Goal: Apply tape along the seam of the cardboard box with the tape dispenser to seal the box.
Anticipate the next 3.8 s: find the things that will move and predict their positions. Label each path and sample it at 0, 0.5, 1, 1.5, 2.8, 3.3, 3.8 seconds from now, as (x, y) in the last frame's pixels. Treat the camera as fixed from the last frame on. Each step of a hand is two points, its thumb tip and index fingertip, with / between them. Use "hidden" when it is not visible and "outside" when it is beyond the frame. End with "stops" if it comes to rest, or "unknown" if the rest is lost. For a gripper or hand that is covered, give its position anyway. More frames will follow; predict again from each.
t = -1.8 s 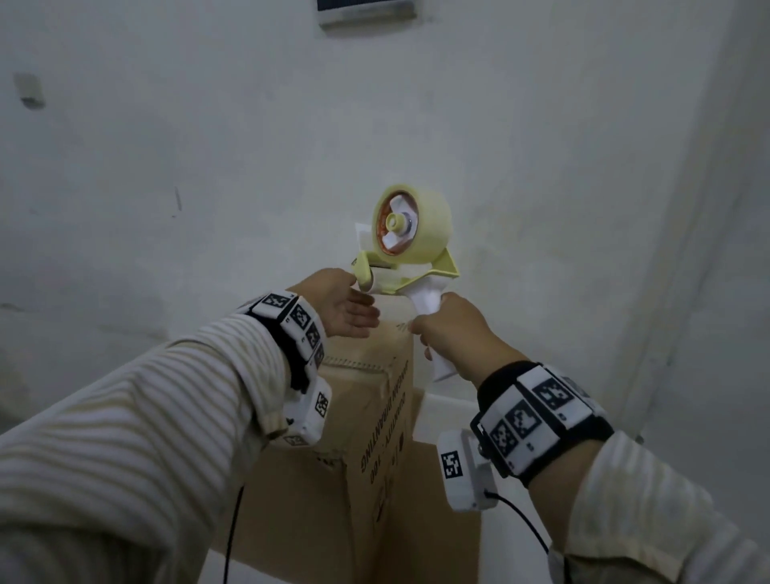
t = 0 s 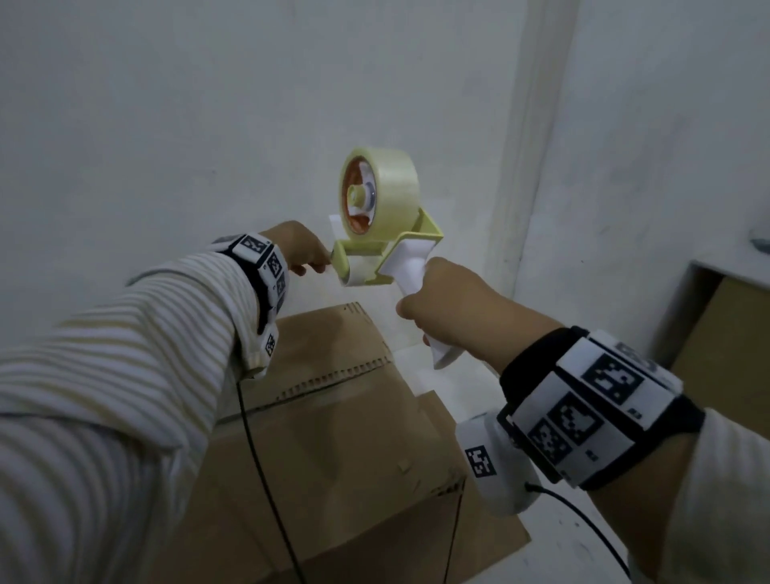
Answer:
yellow and white tape dispenser: (387, 241) (379, 274) (379, 274) (378, 274) (399, 296) (424, 319) (461, 371)
left hand: (324, 261)/(322, 263) (337, 301)/(329, 291) unknown
right hand: (413, 304)/(419, 310) (397, 329)/(404, 324) unknown

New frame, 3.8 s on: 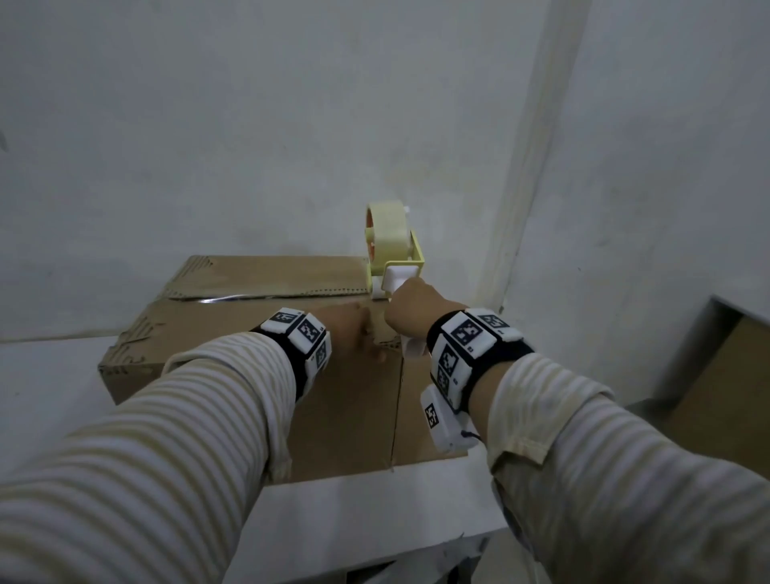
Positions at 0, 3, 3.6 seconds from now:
yellow and white tape dispenser: (393, 256) (480, 345) (368, 249)
left hand: (384, 354)/(365, 331) (393, 350)/(403, 331) (303, 286)/(332, 336)
right hand: (390, 307)/(391, 314) (468, 411)/(473, 412) (368, 321)/(379, 325)

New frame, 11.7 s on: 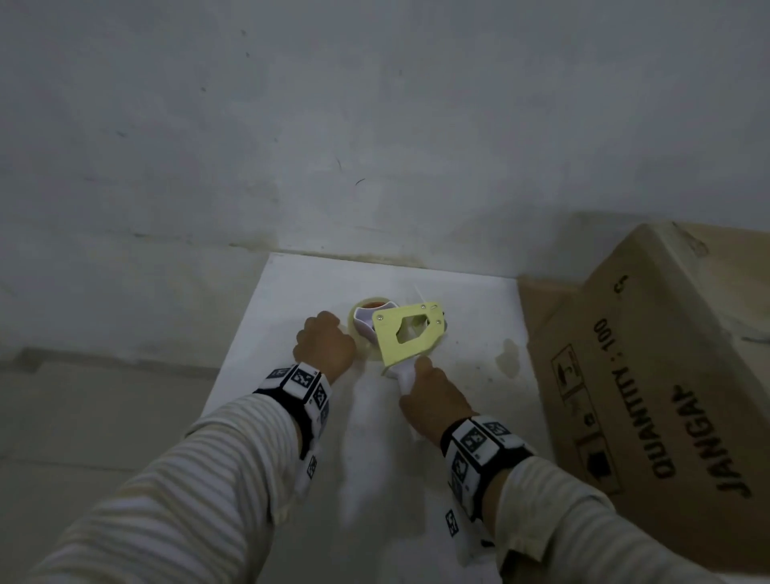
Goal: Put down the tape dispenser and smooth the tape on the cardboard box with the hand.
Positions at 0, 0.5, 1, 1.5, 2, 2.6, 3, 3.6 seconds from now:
yellow and white tape dispenser: (403, 330) (378, 317) stops
left hand: (343, 337)/(334, 323) (497, 300)/(490, 276) outside/(767, 326) outside/(766, 388) outside (729, 290)/(673, 230) (711, 269)/(643, 228) (759, 343)/(747, 304)
right hand: (402, 386)/(409, 371) (549, 356)/(536, 323) outside outside outside outside outside/(759, 324) outside

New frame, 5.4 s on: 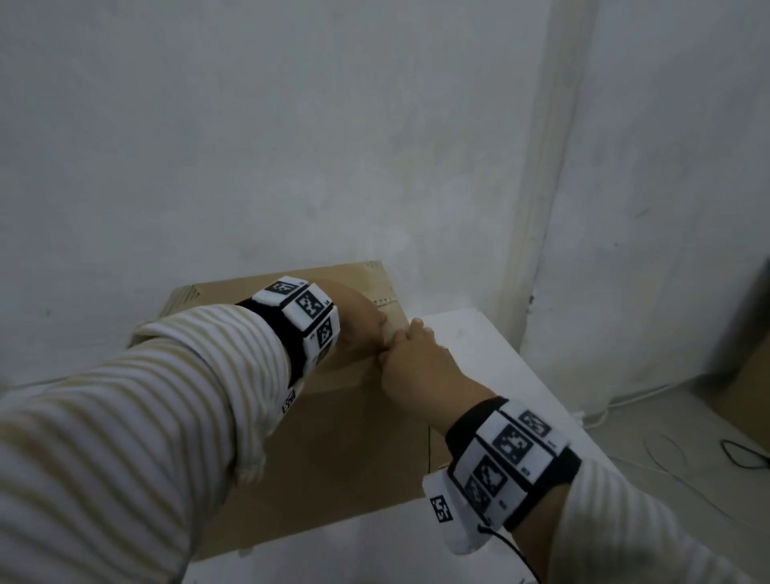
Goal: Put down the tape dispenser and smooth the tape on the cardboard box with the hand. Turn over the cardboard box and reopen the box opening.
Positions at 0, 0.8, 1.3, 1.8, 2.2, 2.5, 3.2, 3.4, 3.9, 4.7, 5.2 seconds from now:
brown cardboard box: (325, 403) (325, 403) (325, 403) (299, 395) (301, 403) (296, 386) (295, 377) (300, 376) (301, 356) (326, 357) (311, 359)
left hand: (381, 335)/(375, 318) (230, 408)/(231, 358) (145, 386)/(152, 398) (120, 410)/(102, 397) (92, 326)/(75, 325) (106, 285)/(76, 280) (134, 337)/(60, 306) (141, 373)/(59, 345) (144, 356)/(106, 311) (169, 368)/(145, 385) (87, 418)/(89, 431)
right hand: (395, 354)/(403, 331) (341, 352)/(362, 343) (348, 374)/(378, 352) (361, 369)/(386, 347) (358, 308)/(400, 263) (353, 281)/(395, 240) (355, 307)/(393, 267) (360, 339)/(397, 295) (357, 311)/(386, 287) (229, 371)/(234, 336) (227, 364)/(238, 333)

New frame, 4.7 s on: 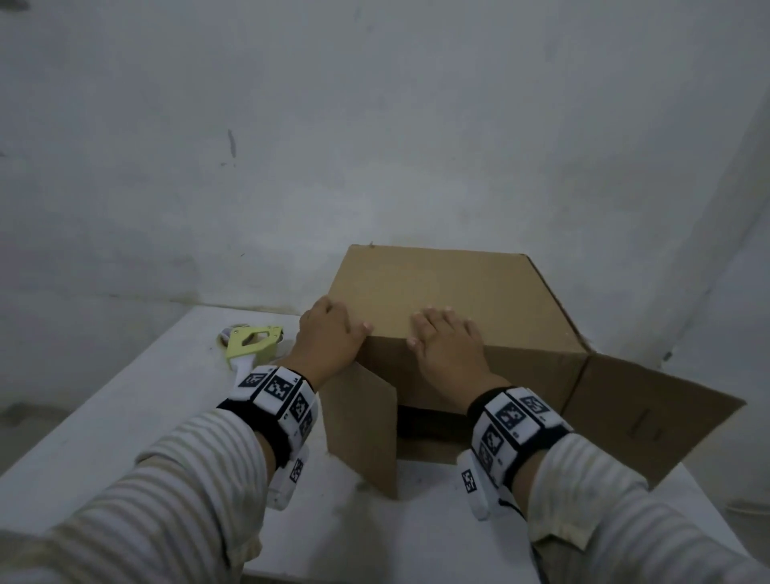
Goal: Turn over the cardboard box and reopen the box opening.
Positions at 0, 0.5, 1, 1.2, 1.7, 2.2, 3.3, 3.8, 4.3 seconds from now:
brown cardboard box: (463, 349) (443, 347) (444, 347) (441, 346) (442, 352) (443, 351) (463, 373) (451, 351) (445, 350)
left hand: (367, 320)/(344, 328) (310, 339)/(304, 349) (302, 324)/(312, 322) (329, 313)/(325, 297) (350, 305)/(341, 298) (343, 383)/(335, 400) (351, 288)/(334, 283) (361, 335)/(359, 295) (328, 344)/(348, 305)
right hand: (412, 335)/(414, 308) (409, 330)/(415, 307) (414, 331)/(425, 312) (411, 329)/(424, 312) (426, 361)/(425, 331) (456, 410)/(454, 372) (520, 305)/(511, 288) (498, 341)/(502, 311) (535, 367)/(542, 331)

